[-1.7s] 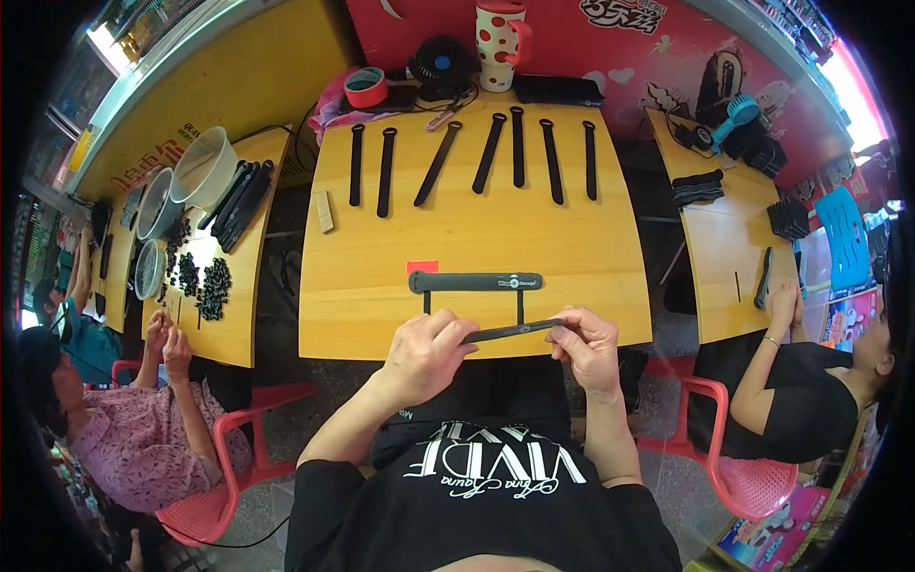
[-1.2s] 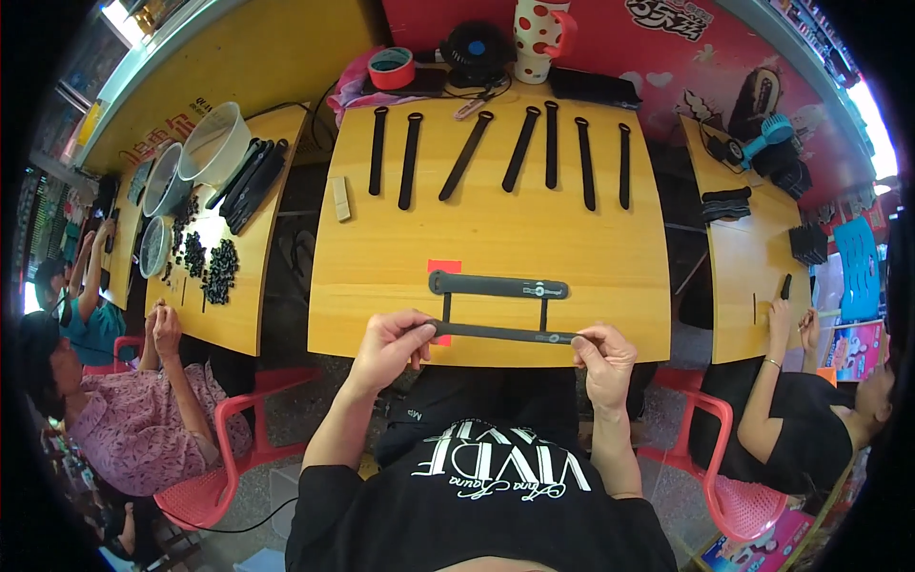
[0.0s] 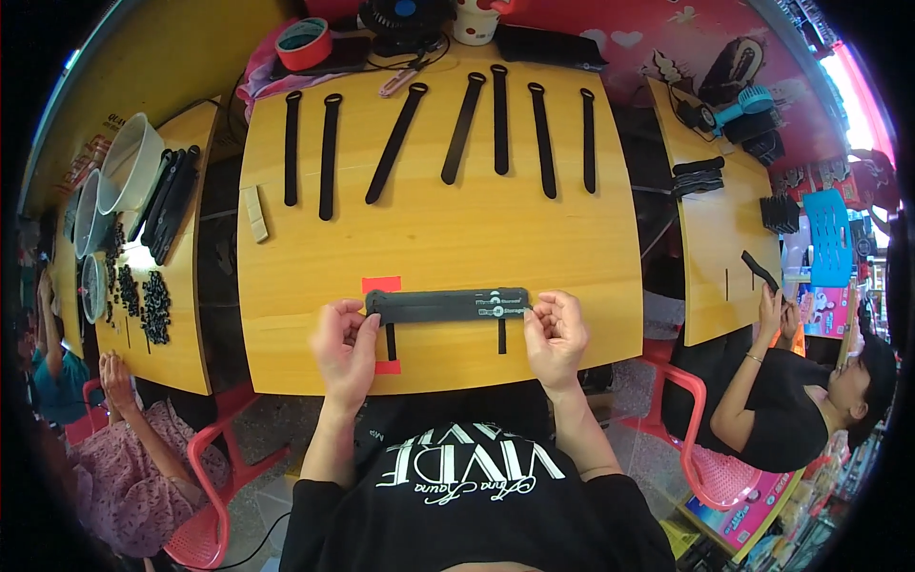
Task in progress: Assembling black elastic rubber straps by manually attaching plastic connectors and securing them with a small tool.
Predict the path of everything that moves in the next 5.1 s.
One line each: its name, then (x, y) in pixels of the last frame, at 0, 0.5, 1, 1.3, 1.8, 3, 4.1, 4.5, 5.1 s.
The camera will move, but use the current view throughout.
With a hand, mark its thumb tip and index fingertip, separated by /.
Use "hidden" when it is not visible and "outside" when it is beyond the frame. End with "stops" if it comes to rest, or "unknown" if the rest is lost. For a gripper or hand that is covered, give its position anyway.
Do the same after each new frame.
right hand: (528, 311)/(541, 296) (526, 311)/(541, 296) (526, 311)/(541, 296) (527, 311)/(540, 296) (526, 309)/(540, 295) (530, 303)/(538, 293) (533, 296)/(542, 287) (531, 288)/(541, 279) (539, 301)/(546, 295)

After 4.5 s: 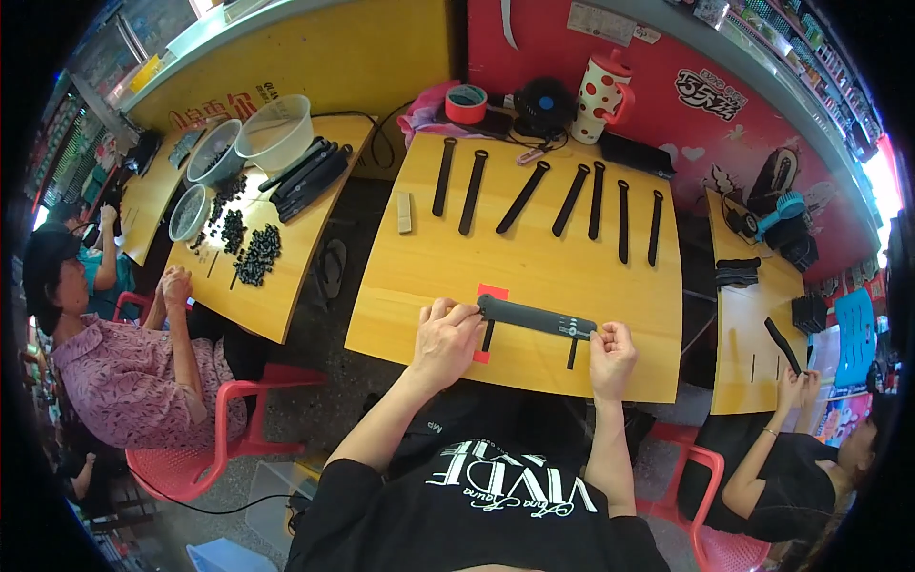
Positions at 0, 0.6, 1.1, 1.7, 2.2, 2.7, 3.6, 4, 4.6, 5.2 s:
black strap with white logo: (443, 176) (443, 170) (420, 148) (530, 395) (536, 381) (542, 344) (539, 327) stops
left hand: (480, 329)/(480, 318) (444, 212)/(443, 207) (419, 184)/(421, 173) (518, 399)/(533, 362) (490, 361)/(501, 361) (479, 334)/(480, 333) (471, 327)/(472, 321) stops
right hand: (595, 334)/(605, 327) (600, 345)/(606, 340) (597, 348)/(602, 343) (564, 413)/(562, 407) (576, 405)/(571, 400) (596, 363)/(597, 361) (591, 352)/(598, 348) stops

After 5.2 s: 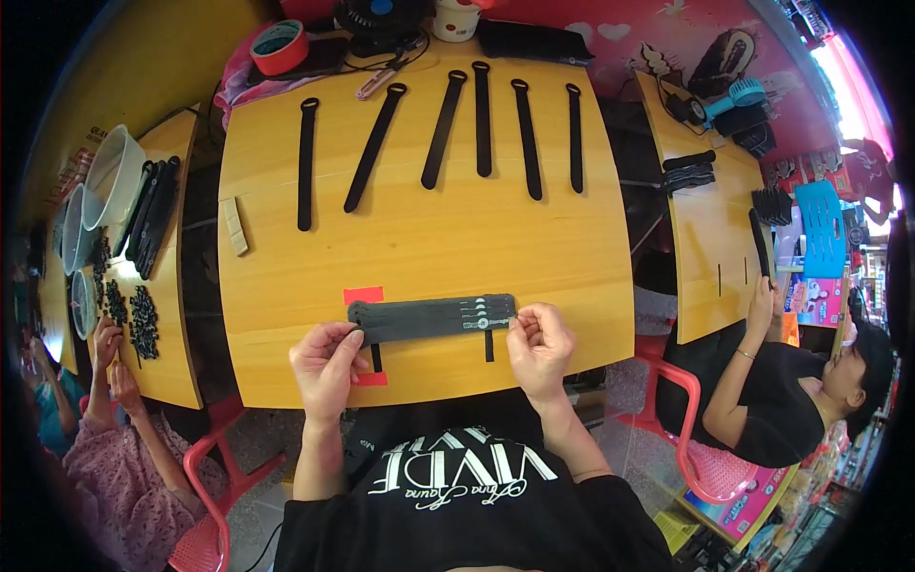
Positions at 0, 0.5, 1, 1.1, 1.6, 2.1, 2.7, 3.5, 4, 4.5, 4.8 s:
black strap with white logo: (306, 164) (306, 164) (306, 164) (306, 164) (306, 164) (306, 164) (306, 164) (306, 164) (306, 164) (273, 154) (377, 345)
left hand: (357, 334)/(356, 329) (357, 333)/(356, 329) (358, 332)/(357, 328) (359, 331)/(358, 327) (357, 327)/(357, 325) (367, 321)/(367, 321) (363, 323)/(348, 321) (360, 340)/(356, 329) (314, 233)/(304, 234) (280, 208)/(279, 207) (389, 359)/(393, 356)
right hand: (515, 320)/(522, 316) (515, 318)/(521, 314) (515, 316)/(521, 312) (514, 315)/(521, 313) (513, 310)/(519, 312) (516, 310)/(523, 309) (518, 310)/(524, 307) (518, 304)/(524, 308) (536, 312)/(537, 310) (528, 316)/(531, 315) (461, 365)/(452, 354)

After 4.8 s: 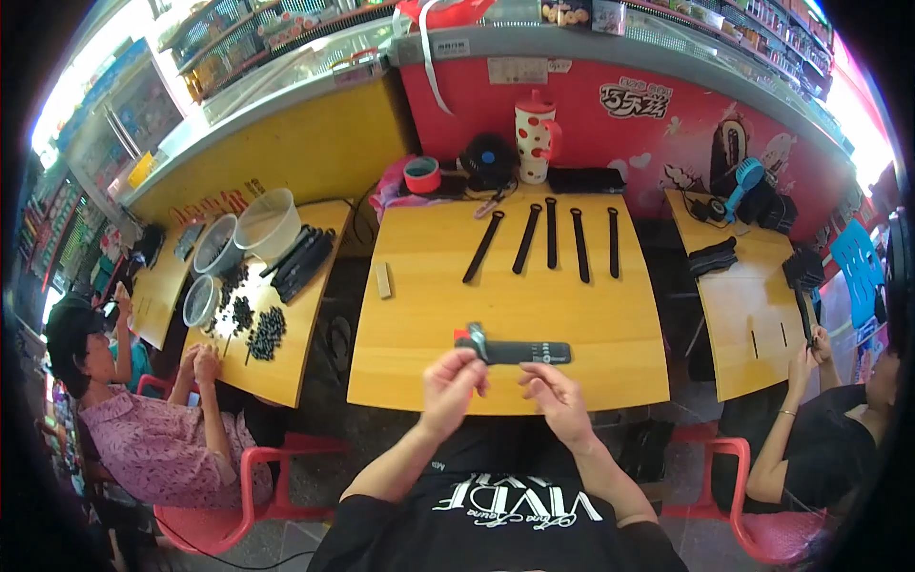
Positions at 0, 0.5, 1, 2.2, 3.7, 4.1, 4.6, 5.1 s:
black strap with white logo: (476, 340) (491, 438) (524, 402) (513, 361) stops
left hand: (480, 365)/(482, 363) (472, 425)/(498, 381) (469, 397)/(479, 395) (455, 369)/(451, 362) (456, 369)/(450, 363) (464, 370)/(457, 367) (464, 371)/(454, 364) (464, 368)/(454, 360)
right hand: (528, 381)/(523, 376) (558, 434)/(553, 432) (581, 413)/(580, 407) (571, 374)/(581, 365) (568, 372)/(576, 366) (576, 374)/(583, 367) (575, 373)/(583, 366) (577, 371)/(585, 357)

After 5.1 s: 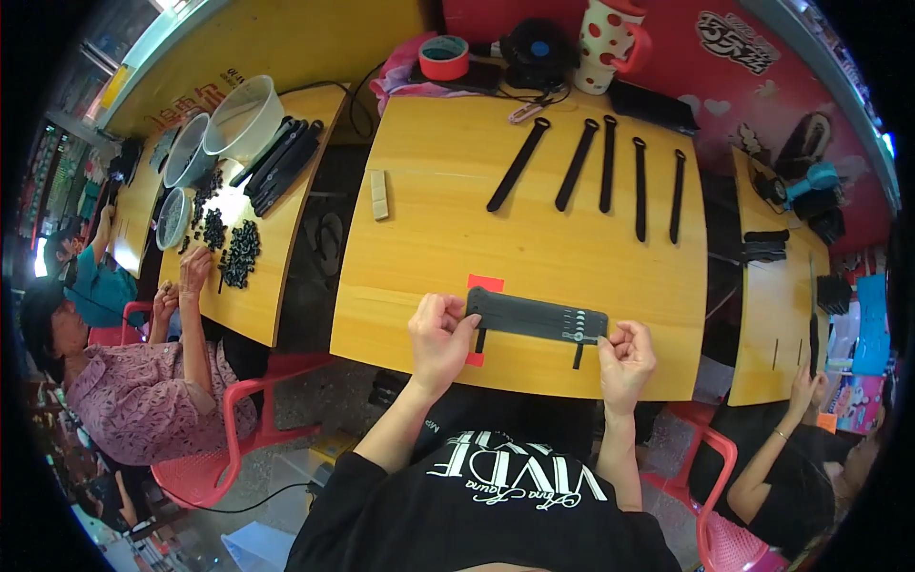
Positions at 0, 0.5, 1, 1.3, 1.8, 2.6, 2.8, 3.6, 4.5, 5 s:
black strap with white logo: (518, 164) (518, 164) (516, 153) (432, 168) (540, 394) (539, 351) (538, 341) (532, 334) stops
left hand: (470, 317)/(459, 308) (472, 329)/(470, 313) (485, 196)/(483, 191) (477, 241)/(484, 230) (520, 431)/(535, 418) (464, 344)/(466, 338) (462, 334)/(461, 325) (460, 328)/(455, 321) stops
right hand: (602, 339)/(616, 327) (602, 327)/(604, 322) (634, 332)/(636, 331) (630, 342)/(631, 340) (533, 428)/(537, 421) (603, 359)/(605, 348) (602, 350)/(603, 343) (599, 349)/(605, 341) stops

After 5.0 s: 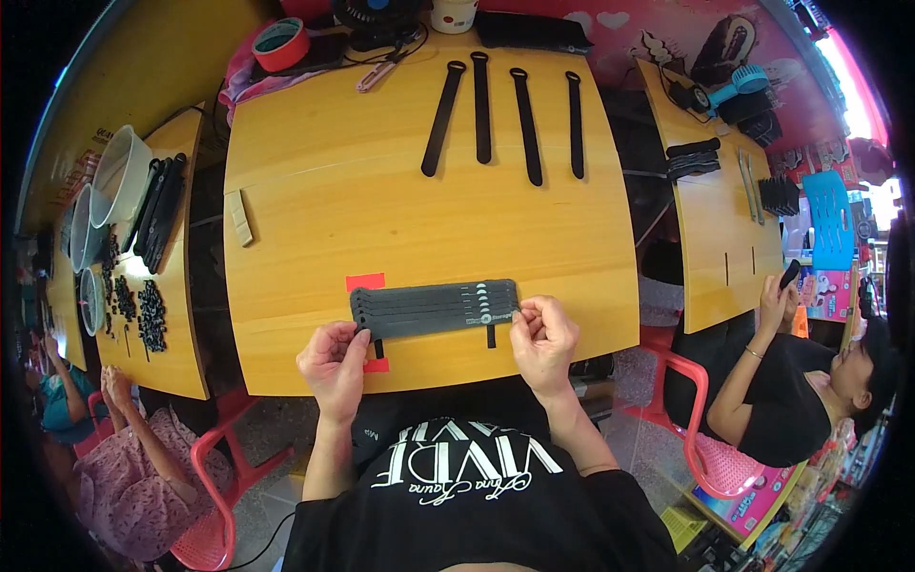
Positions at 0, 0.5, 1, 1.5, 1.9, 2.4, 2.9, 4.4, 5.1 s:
black strap with white logo: (442, 119) (442, 119) (442, 119) (442, 119) (442, 119) (442, 119) (370, 115) (441, 338) (443, 336)
left hand: (363, 334)/(357, 331) (374, 332)/(365, 329) (374, 328)/(359, 325) (368, 323)/(352, 317) (366, 335)/(365, 325) (419, 189)/(403, 181) (404, 184)/(405, 180) (369, 342)/(363, 329) (368, 339)/(361, 327)
right hand: (518, 312)/(525, 307) (527, 313)/(533, 306) (526, 312)/(531, 306) (528, 307)/(536, 303) (526, 300)/(531, 297) (588, 295)/(591, 293) (587, 299)/(589, 298) (522, 327)/(527, 319) (520, 322)/(530, 321)

